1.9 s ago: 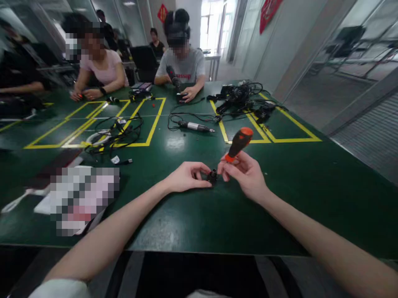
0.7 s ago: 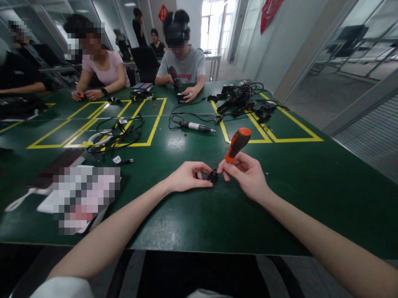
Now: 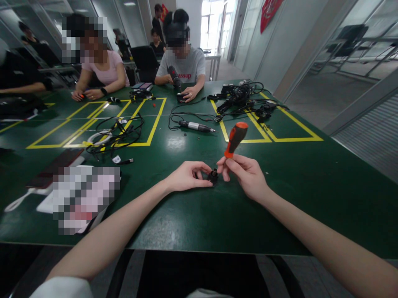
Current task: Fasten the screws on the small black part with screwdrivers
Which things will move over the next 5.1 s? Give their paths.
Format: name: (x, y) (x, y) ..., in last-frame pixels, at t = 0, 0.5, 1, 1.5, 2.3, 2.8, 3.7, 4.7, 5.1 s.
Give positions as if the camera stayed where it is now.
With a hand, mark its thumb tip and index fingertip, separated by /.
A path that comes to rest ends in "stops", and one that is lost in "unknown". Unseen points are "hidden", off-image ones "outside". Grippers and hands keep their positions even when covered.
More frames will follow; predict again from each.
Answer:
orange and black screwdriver: (230, 151) (228, 148) (223, 151) (222, 151) (217, 154) (211, 170) (240, 143) (244, 156) (245, 157)
small black plastic part: (211, 176) (211, 171) (207, 172) (207, 172) (208, 174) (209, 177) (200, 168) (206, 177) (207, 180)
left hand: (214, 186)/(212, 176) (214, 183)/(212, 177) (207, 174)/(204, 178) (206, 174)/(204, 178) (205, 175)/(205, 180) (211, 175)/(209, 180) (209, 175)/(202, 168) (216, 188)/(197, 179) (207, 188)/(199, 184)
right hand: (225, 161)/(219, 166) (218, 161)/(220, 164) (210, 173)/(214, 167) (210, 173)/(214, 168) (214, 177)/(213, 171) (215, 179)/(213, 173) (226, 151)/(221, 157) (224, 163)/(218, 172) (224, 164)/(218, 173)

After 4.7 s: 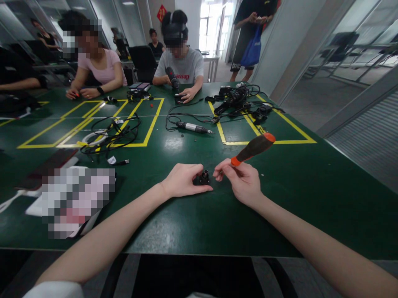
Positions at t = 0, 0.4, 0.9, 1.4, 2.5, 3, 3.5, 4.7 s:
orange and black screwdriver: (239, 158) (241, 159) (232, 162) (230, 159) (220, 161) (226, 157) (224, 156) (230, 160)
left hand: (212, 190)/(193, 181) (203, 190)/(195, 185) (203, 189)/(197, 185) (207, 191)/(197, 190) (208, 188)/(209, 180) (208, 188)/(202, 182) (212, 189)/(201, 183) (211, 192)/(201, 182)
right hand: (221, 165)/(214, 174) (220, 166)/(214, 174) (217, 169)/(211, 180) (215, 169)/(211, 180) (211, 174)/(214, 170) (216, 169)/(219, 168) (217, 170)/(218, 166) (217, 169)/(220, 171)

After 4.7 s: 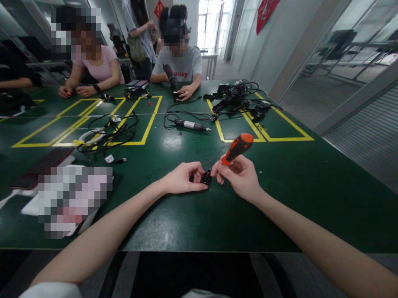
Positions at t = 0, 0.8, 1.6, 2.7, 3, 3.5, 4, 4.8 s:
left hand: (209, 190)/(200, 180) (210, 188)/(203, 181) (210, 187)/(206, 182) (209, 187)/(209, 177) (211, 186)/(207, 178) stops

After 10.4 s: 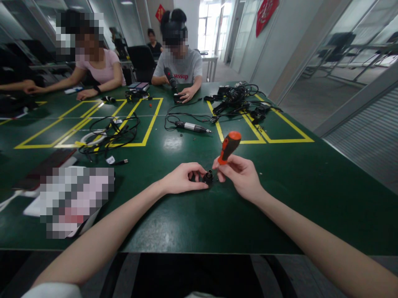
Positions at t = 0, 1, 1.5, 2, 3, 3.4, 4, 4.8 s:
left hand: (210, 188)/(205, 181) (209, 186)/(207, 182) (211, 188)/(205, 181) (210, 190)/(213, 164) (210, 186)/(214, 172) (210, 186)/(213, 172) (211, 186)/(213, 174) (211, 189)/(209, 178)

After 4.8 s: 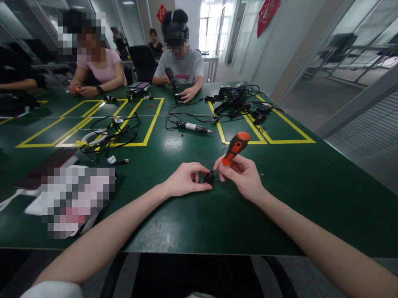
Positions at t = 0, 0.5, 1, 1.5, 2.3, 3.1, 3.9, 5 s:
orange and black screwdriver: (229, 156) (228, 156) (229, 153) (234, 155) (226, 156) (227, 152) (221, 153) (229, 155)
right hand: (218, 166)/(219, 169) (218, 165)/(220, 169) (221, 163)/(222, 165) (222, 163)/(221, 163) (219, 165)/(218, 169) (220, 164)/(216, 162) (216, 168)/(216, 158) (217, 166)/(219, 168)

